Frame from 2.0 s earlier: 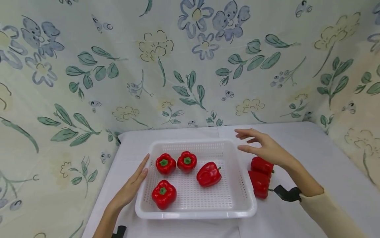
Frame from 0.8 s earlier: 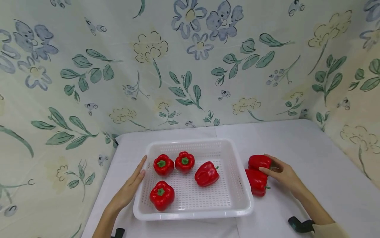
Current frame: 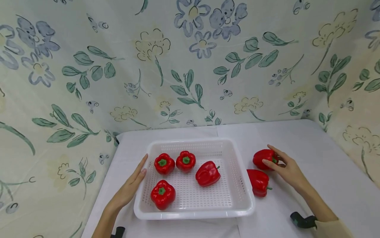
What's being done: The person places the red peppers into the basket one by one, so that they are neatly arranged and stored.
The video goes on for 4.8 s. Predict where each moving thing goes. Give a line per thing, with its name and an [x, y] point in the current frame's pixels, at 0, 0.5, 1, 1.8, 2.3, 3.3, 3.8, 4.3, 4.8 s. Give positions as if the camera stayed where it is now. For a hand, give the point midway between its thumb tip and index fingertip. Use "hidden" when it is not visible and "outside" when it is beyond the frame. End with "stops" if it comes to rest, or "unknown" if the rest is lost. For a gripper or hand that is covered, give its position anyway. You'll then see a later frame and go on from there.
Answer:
red bell pepper: [265, 159] [261, 151] [241, 138] [195, 167] [188, 182] [185, 190] stops
right hand: [270, 155] [265, 146] [243, 134] [190, 170] [184, 188] [182, 195] [182, 192] [200, 163] [252, 153]

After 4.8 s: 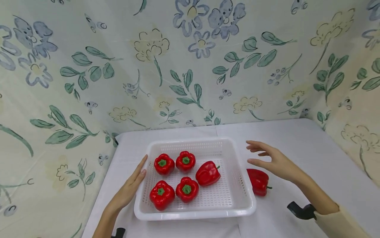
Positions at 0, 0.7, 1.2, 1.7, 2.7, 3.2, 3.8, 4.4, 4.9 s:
red bell pepper: [258, 182] [258, 182] [261, 181] [261, 180] [265, 162] [238, 161] [225, 183] [217, 189] [214, 189]
right hand: [251, 152] [269, 177] [263, 181] [266, 179] [274, 160] [245, 158] [225, 181] [215, 188] [212, 189]

